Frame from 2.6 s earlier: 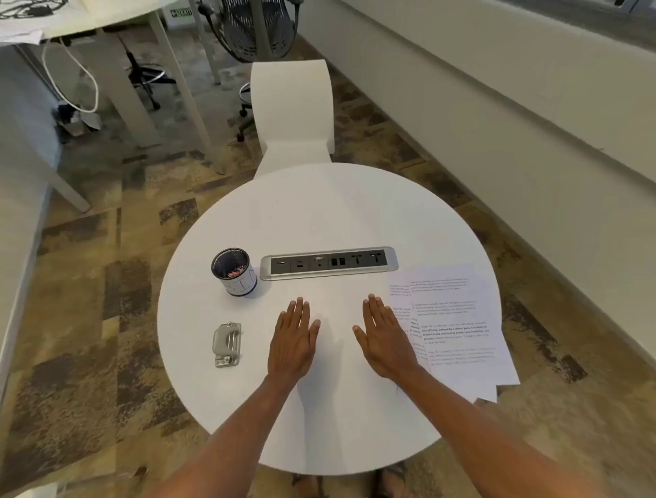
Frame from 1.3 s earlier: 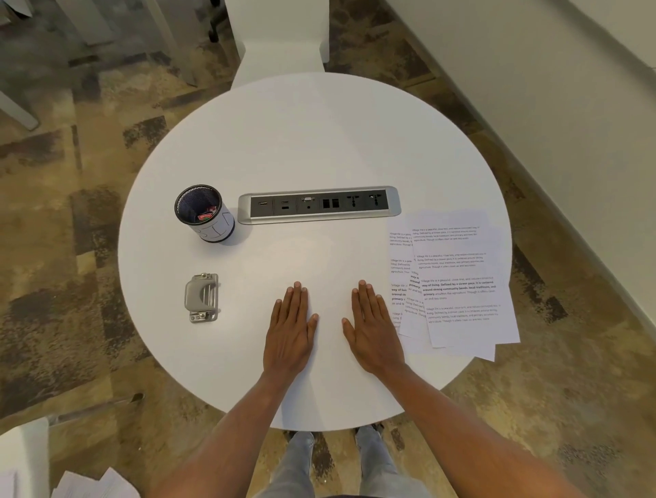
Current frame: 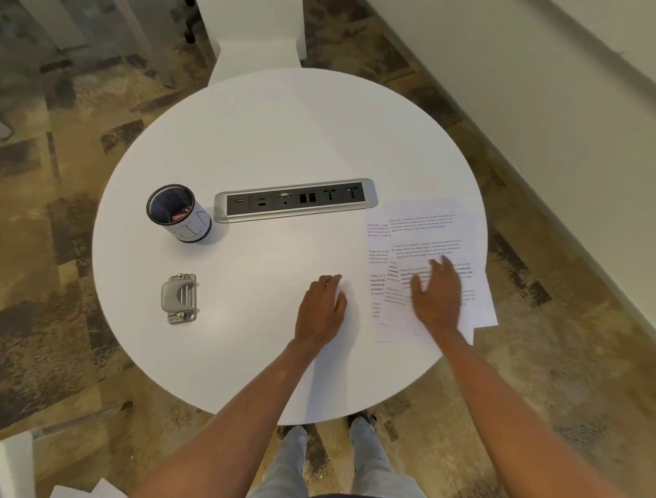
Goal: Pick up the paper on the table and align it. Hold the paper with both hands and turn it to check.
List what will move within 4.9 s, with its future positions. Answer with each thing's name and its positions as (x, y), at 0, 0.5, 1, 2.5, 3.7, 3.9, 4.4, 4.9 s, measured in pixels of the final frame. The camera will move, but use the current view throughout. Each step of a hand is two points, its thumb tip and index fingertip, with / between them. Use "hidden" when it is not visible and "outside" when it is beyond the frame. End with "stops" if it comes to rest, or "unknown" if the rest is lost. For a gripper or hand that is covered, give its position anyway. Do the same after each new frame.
stack of printed white paper: (428, 267) (421, 268) (417, 273) (339, 203) (322, 232) (327, 247) (326, 232) (304, 219)
left hand: (340, 293)/(337, 275) (398, 297)/(379, 266) (401, 299)/(379, 267) (307, 227)/(305, 215) (290, 234)/(295, 234) (290, 245)/(295, 239) (291, 253)/(293, 244) (293, 250)/(284, 229)
right hand: (417, 274)/(433, 263) (445, 290)/(472, 281) (431, 277)/(474, 279) (357, 229)/(356, 206) (352, 234)/(347, 231) (352, 249)/(348, 240) (359, 253)/(352, 233) (362, 220)/(354, 221)

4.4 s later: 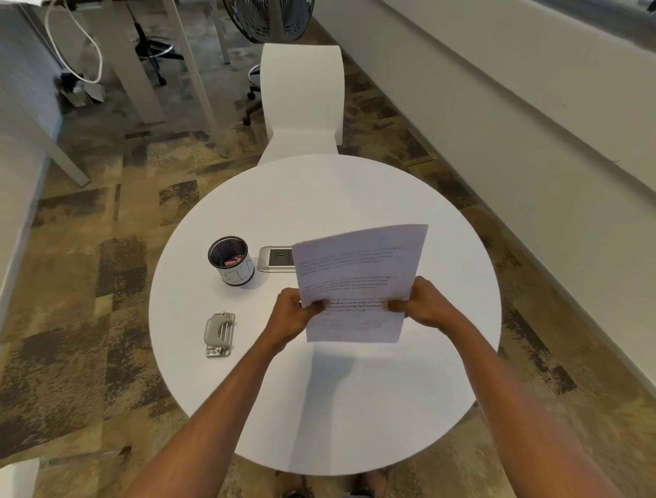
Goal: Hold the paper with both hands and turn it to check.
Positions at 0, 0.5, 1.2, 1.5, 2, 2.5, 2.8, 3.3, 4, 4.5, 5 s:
stack of printed white paper: (358, 286) (341, 274) (360, 297) (357, 294) (351, 298) (350, 291) (350, 298) (350, 299) (362, 292) (355, 278) (355, 270)
left hand: (328, 301)/(330, 293) (330, 298)/(324, 280) (319, 289)/(322, 273) (307, 288)/(309, 276) (302, 309)/(300, 289) (294, 293)/(295, 274) (293, 301)/(295, 293) (296, 307)/(295, 294) (343, 280)/(346, 271) (328, 272)/(330, 266) (323, 275)/(325, 265)
right hand: (386, 307)/(380, 289) (390, 279)/(384, 279) (386, 267)/(381, 269) (429, 282)/(423, 278) (403, 304)/(400, 286) (401, 296)/(400, 276) (398, 311)/(396, 294) (400, 311)/(397, 302) (400, 257)/(393, 262) (381, 301)/(375, 281) (386, 280)/(382, 275)

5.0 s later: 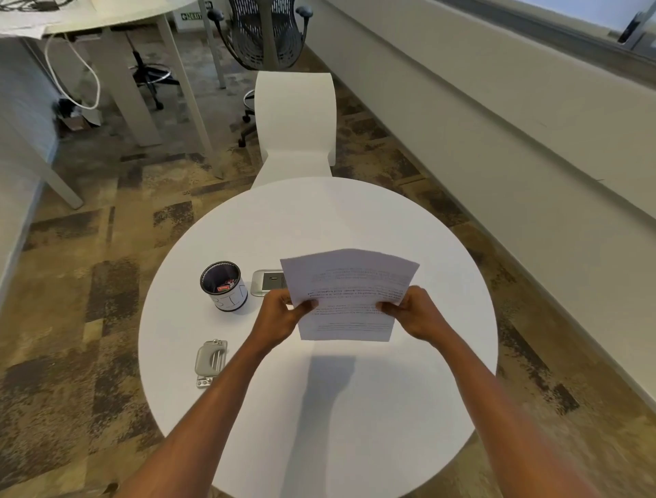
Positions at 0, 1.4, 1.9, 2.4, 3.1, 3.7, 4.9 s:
stack of printed white paper: (348, 296) (352, 299) (344, 303) (349, 308) (343, 315) (357, 309) (350, 302)
left hand: (315, 302)/(318, 291) (309, 280)/(310, 279) (289, 298)/(291, 291) (290, 307)/(293, 297) (286, 317)/(290, 309) (294, 305)/(291, 304) (309, 296)/(315, 288)
right hand: (380, 305)/(376, 300) (390, 285)/(380, 282) (402, 321)/(395, 299) (409, 315)/(405, 304) (403, 322)/(399, 317) (411, 294)/(407, 298) (386, 320)/(378, 305)

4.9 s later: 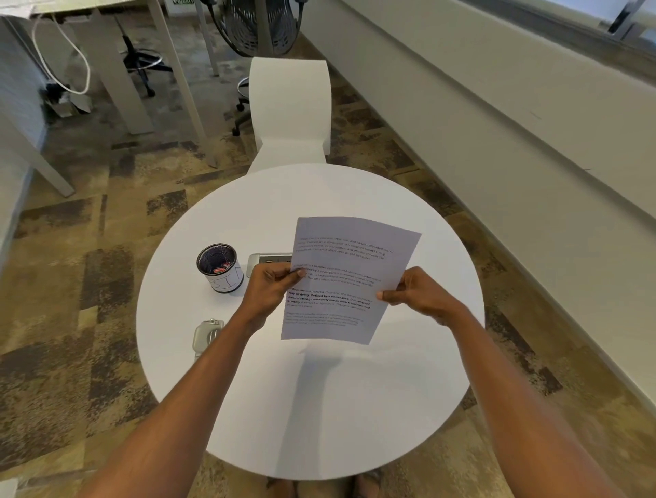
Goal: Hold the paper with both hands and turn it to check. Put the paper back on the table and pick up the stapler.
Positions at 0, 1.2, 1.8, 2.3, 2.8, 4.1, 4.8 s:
stack of printed white paper: (343, 279) (342, 298) (342, 296) (341, 306) (336, 368) (349, 345) (358, 347)
grey metal hole punch: (207, 337) (207, 337) (207, 337) (207, 337) (207, 337) (212, 339) (293, 334)
left hand: (304, 273)/(310, 266) (297, 285)/(300, 275) (297, 296)/(298, 293) (296, 295)/(299, 294) (297, 355)/(302, 351) (210, 335)/(209, 336) (292, 333)/(291, 333)
right hand: (378, 296)/(370, 283) (380, 290)/(385, 295) (377, 306)/(375, 307) (378, 307)/(374, 311) (365, 365)/(363, 367) (371, 345)/(371, 347) (381, 351)/(380, 355)

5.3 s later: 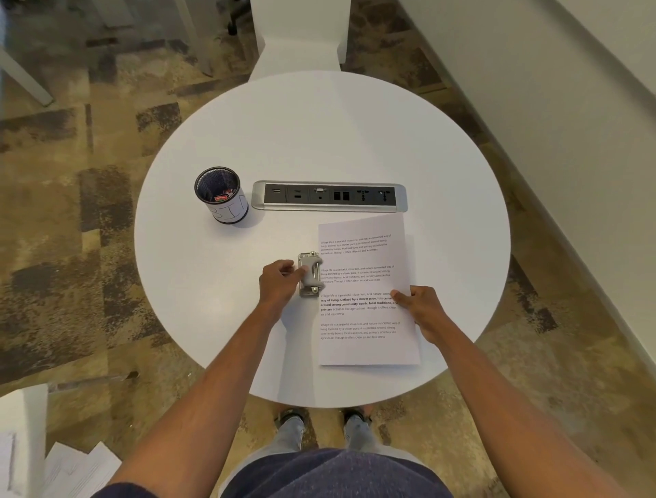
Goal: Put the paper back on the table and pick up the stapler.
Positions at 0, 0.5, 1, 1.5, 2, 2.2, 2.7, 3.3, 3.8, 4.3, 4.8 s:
stack of printed white paper: (365, 289) (358, 286) (356, 281) (355, 280) (353, 280) (356, 280) (357, 282) (362, 280) (408, 268) (399, 269) (387, 274)
grey metal hole punch: (311, 274) (313, 273) (312, 274) (310, 273) (310, 273) (314, 273) (314, 274) (314, 275) (313, 277) (273, 272) (235, 267)
left hand: (304, 268)/(296, 265) (308, 269)/(303, 264) (308, 270)/(302, 265) (307, 269)/(289, 274) (304, 271)/(268, 273) (308, 273)/(270, 272) (313, 272)/(275, 271) (311, 275)/(307, 282) (308, 276)/(307, 277) (263, 271)/(264, 267) (226, 265)/(226, 262)
right hand: (390, 294)/(392, 303) (382, 291)/(383, 300) (380, 287)/(379, 292) (376, 286)/(380, 295) (377, 284)/(385, 289) (377, 284)/(381, 288) (379, 285)/(377, 288) (387, 281)/(398, 288) (435, 275)/(432, 274) (426, 276)/(423, 275) (414, 280)/(410, 279)

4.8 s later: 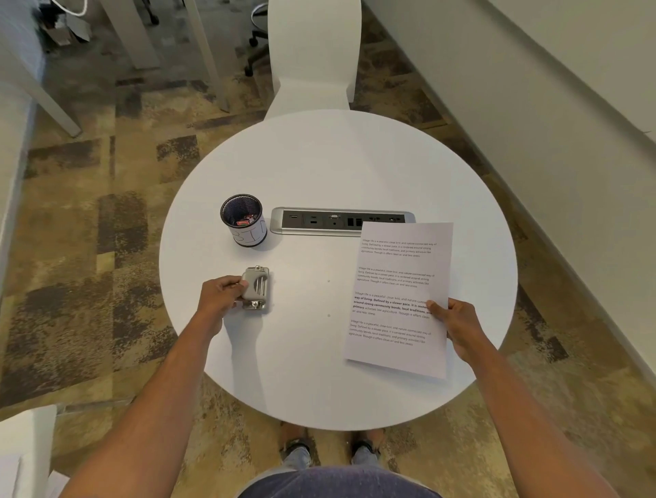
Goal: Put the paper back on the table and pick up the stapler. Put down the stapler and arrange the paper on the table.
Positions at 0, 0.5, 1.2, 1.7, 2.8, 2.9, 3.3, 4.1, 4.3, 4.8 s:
stack of printed white paper: (401, 296) (398, 299) (425, 255) (437, 236) (430, 233) (442, 231) (448, 280) (443, 299) stops
left hand: (247, 285)/(247, 283) (242, 287)/(241, 285) (369, 252)/(367, 251) (384, 236)/(385, 232) (382, 242)/(383, 241) (391, 240)/(391, 239) (402, 283)/(404, 285) (396, 298)/(399, 296) (397, 297)/(399, 294) (349, 298)/(347, 303)
right hand: (427, 302)/(423, 301) (423, 304)/(419, 305) (453, 272)/(446, 270) (464, 258)/(463, 247) (459, 256)/(455, 251) (467, 255)/(463, 248) (477, 296)/(476, 292) (474, 311)/(475, 311) (474, 310)/(476, 311) (432, 286)/(431, 285)

